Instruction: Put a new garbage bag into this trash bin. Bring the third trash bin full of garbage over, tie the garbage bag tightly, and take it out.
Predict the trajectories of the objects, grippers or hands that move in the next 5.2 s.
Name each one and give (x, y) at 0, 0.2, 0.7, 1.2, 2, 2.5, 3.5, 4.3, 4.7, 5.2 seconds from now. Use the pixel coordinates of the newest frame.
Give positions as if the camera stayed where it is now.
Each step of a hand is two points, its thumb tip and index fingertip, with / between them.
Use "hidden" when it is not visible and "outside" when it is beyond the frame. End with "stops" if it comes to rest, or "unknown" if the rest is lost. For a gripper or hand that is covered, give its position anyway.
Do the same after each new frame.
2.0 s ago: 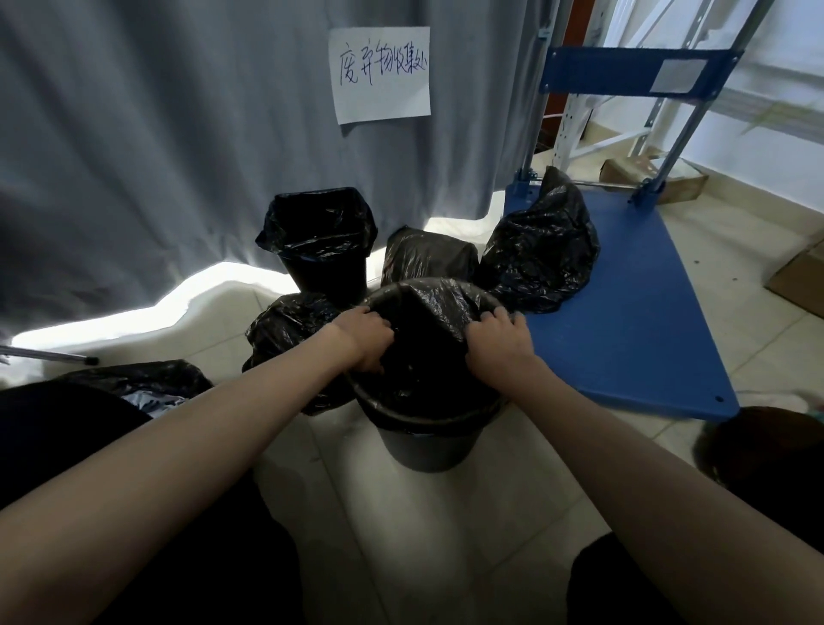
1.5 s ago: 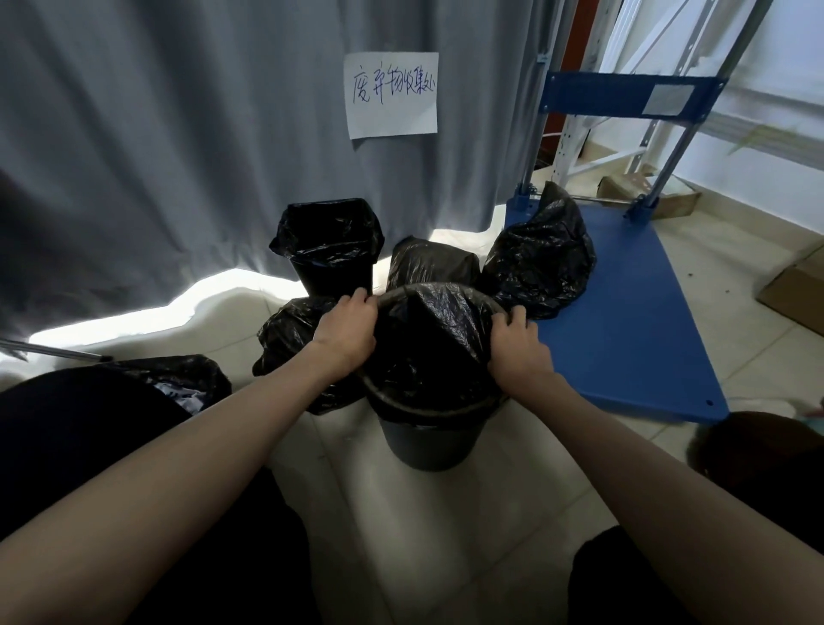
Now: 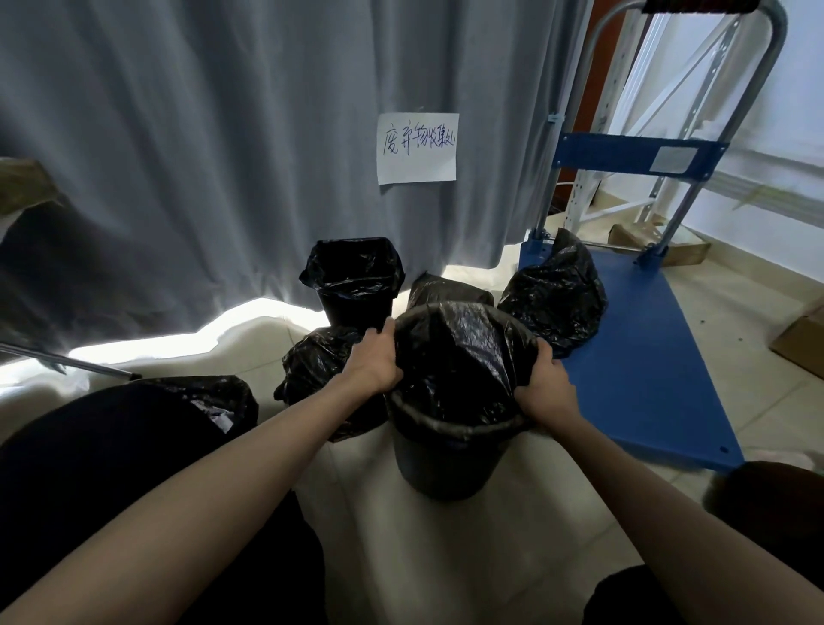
round gray trash bin with black liner: (456, 397) (444, 330) (265, 208) (212, 312) (214, 346) (195, 336) stops
tied full black garbage bag: (322, 371) (322, 371) (322, 371) (322, 371) (322, 371) (322, 371) (322, 371) (349, 363) (343, 359) (415, 346)
left hand: (394, 372)/(388, 313) (369, 314)/(366, 249) (159, 205)/(132, 123) (129, 319)/(102, 265) (229, 301)/(212, 288) (296, 302)/(294, 292) (246, 329)/(245, 305) (345, 380)/(340, 354) (349, 391)/(335, 361) (424, 395)/(419, 354)
right hand: (518, 389)/(539, 338) (506, 332)/(531, 275) (328, 217)/(341, 149) (263, 308)/(265, 258) (297, 304)/(296, 294) (377, 299)/(372, 307) (338, 341)/(337, 344) (393, 368)/(396, 368) (366, 389)/(377, 354) (435, 381)/(463, 367)

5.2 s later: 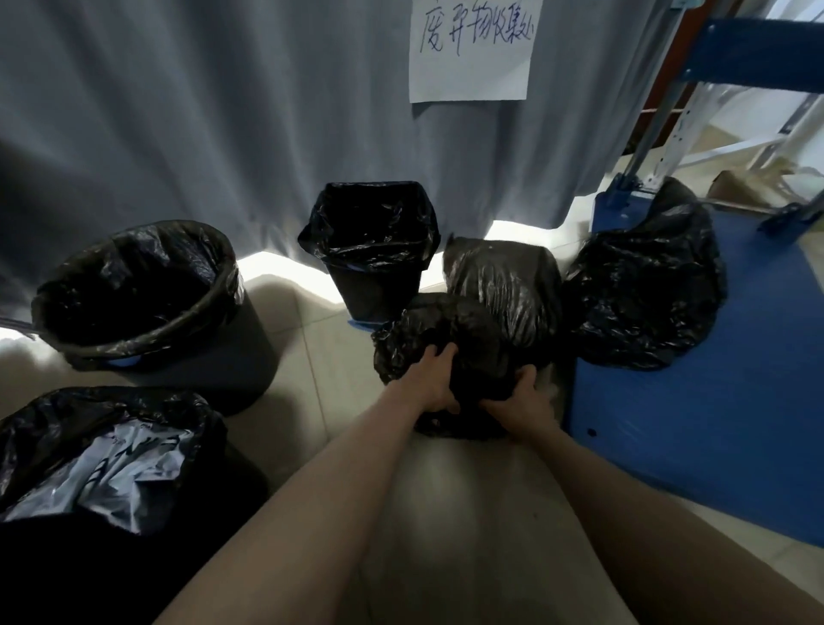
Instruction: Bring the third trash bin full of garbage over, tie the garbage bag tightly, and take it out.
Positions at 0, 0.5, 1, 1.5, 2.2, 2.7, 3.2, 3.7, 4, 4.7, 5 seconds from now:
tied full black garbage bag: (451, 361) (507, 310) (514, 344) stops
dark rectangular trash bin: (122, 477) (122, 477) (122, 477) (162, 513) (347, 447) (457, 461) (450, 457) stops
black garbage bag with blue drawstring and crumpled waste: (103, 464) (103, 464) (103, 464) (126, 473) (327, 410) (467, 422) (456, 418) (454, 425) (457, 423) (457, 417) (456, 424)
left hand: (456, 416)/(454, 354) (490, 347)/(491, 299) (346, 353)/(347, 327) (180, 415)/(209, 398) (408, 338)/(418, 327) (432, 344)/(442, 314) (372, 339)/(369, 336) (410, 399)/(408, 396) (447, 364)/(419, 349) (431, 304)/(439, 290) (429, 312)/(433, 300)
right hand: (474, 397)/(513, 377) (506, 347)/(526, 324) (382, 360)/(394, 346) (225, 443)/(242, 455) (410, 384)/(431, 369) (552, 395)/(562, 362) (570, 367)/(572, 382) (528, 391)/(531, 402) (559, 382)/(571, 365) (494, 349)/(497, 306) (493, 347)/(492, 296)

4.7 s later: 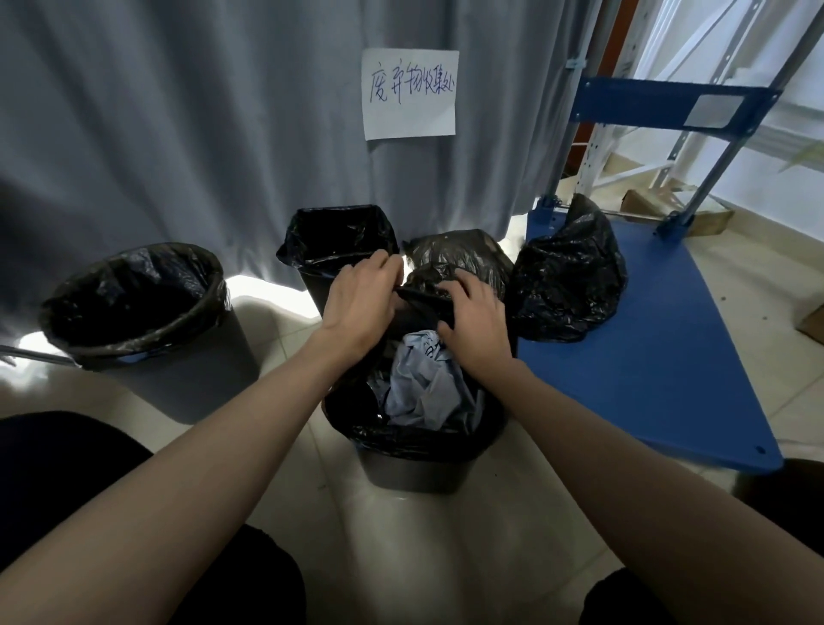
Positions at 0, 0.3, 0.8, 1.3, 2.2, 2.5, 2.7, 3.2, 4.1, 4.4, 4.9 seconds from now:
left hand: (391, 285)/(396, 274) (389, 288)/(392, 278) (358, 286)/(374, 285) (324, 291)/(341, 275) (340, 355)/(339, 351) (331, 331)/(321, 334) (311, 339)/(304, 337) (344, 335)/(346, 301) (393, 380)/(392, 383) (385, 414)/(391, 375) (368, 387)/(363, 385)
right hand: (443, 321)/(443, 288) (442, 319)/(438, 281) (508, 303)/(499, 288) (505, 312)/(498, 299) (500, 373)/(508, 363) (511, 350)/(518, 338) (534, 346)/(540, 330) (527, 342)/(522, 322) (483, 446)/(470, 408) (493, 372)/(486, 373) (394, 403)/(398, 374)

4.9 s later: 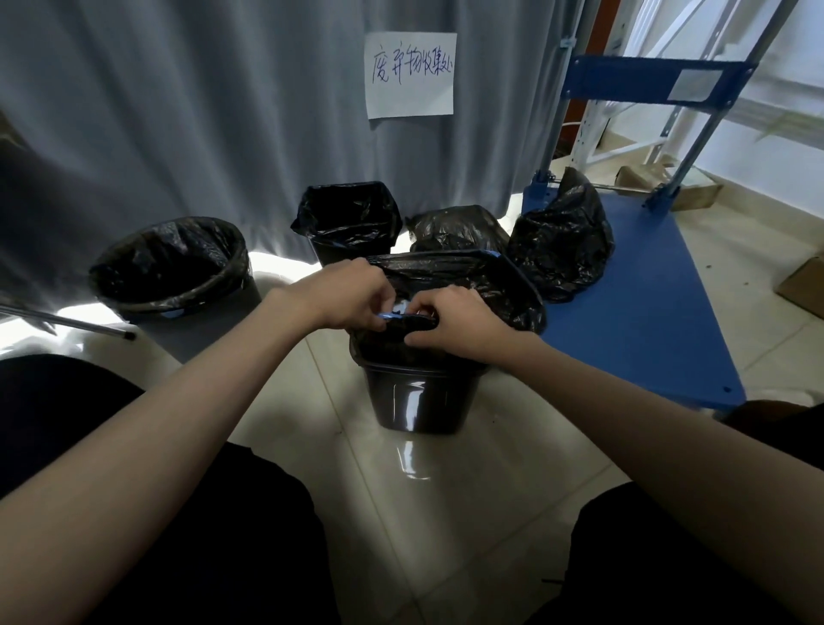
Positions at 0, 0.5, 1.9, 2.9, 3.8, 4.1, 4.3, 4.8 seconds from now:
black garbage bag with blue drawstring and crumpled waste: (435, 313) (432, 309) (431, 328) (418, 318) (430, 316) (444, 320) (443, 319) (432, 315)
left hand: (380, 325)/(376, 321) (398, 301)/(398, 301) (388, 326)/(392, 309) (412, 243)/(405, 245) (459, 246)/(461, 236) (492, 268)/(486, 258) (477, 257)/(475, 248) (440, 278)/(437, 262)
right hand: (403, 335)/(405, 313) (396, 331)/(419, 329) (459, 253)/(449, 259) (425, 327)/(437, 326) (507, 273)/(503, 259) (497, 267)/(500, 268) (488, 244)/(488, 246) (471, 230)/(470, 235)

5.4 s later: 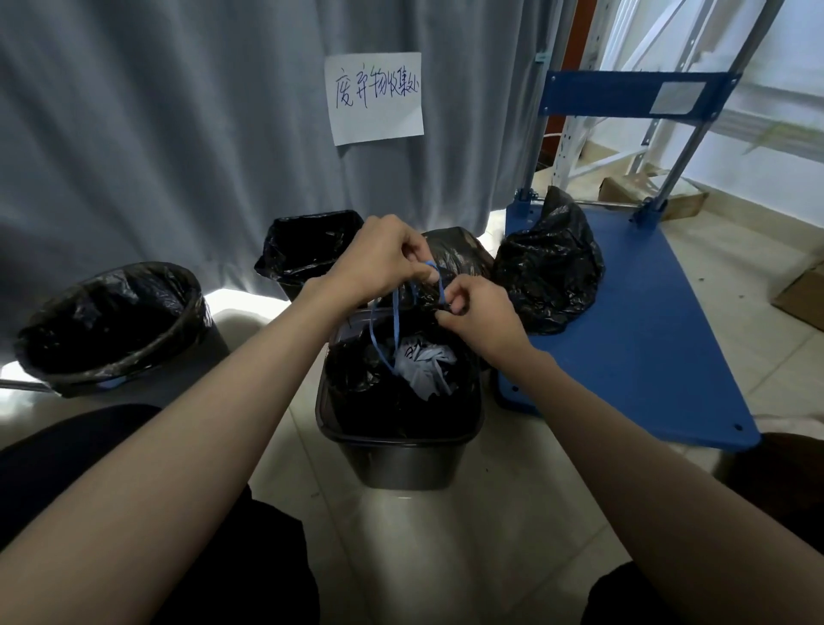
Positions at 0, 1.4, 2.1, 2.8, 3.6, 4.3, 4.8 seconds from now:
black garbage bag with blue drawstring and crumpled waste: (403, 374) (407, 381) (404, 377) (401, 392) (397, 387) stops
left hand: (436, 280)/(429, 274) (421, 312)/(414, 307) (373, 320)/(376, 311) (361, 345)/(316, 345) (398, 246)/(384, 263) (392, 307)/(384, 291) (381, 333)/(386, 321)
right hand: (438, 316)/(446, 306) (438, 292)/(437, 294) (430, 264)/(427, 263) (417, 350)/(405, 332) (407, 264)/(389, 299) (395, 284)/(398, 312) (412, 285)/(411, 285)

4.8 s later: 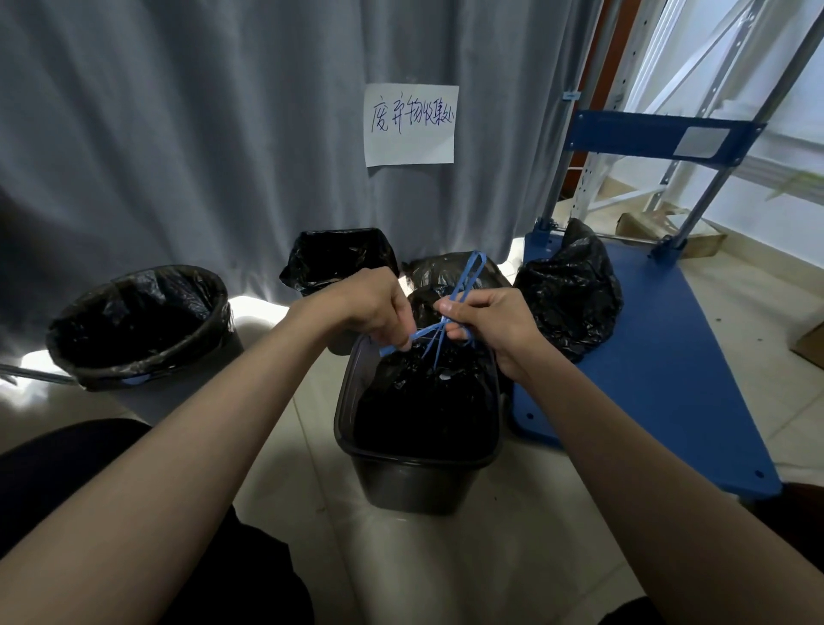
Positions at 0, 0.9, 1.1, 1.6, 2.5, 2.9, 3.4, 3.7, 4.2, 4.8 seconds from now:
left hand: (408, 351)/(414, 339) (464, 323)/(450, 313) (469, 319)/(460, 312) (443, 330)/(440, 330) (425, 317)/(419, 330) (419, 317)/(418, 329) (381, 330)/(389, 328) (355, 337)/(356, 333) (388, 355)/(396, 349) (421, 335)/(424, 332)
right hand: (441, 305)/(439, 306) (454, 309)/(456, 320) (456, 315)/(460, 325) (448, 296)/(453, 305) (429, 325)/(430, 332) (434, 318)/(433, 319) (485, 340)/(481, 353) (511, 390)/(510, 394) (448, 396)/(458, 370) (441, 350)/(424, 350)

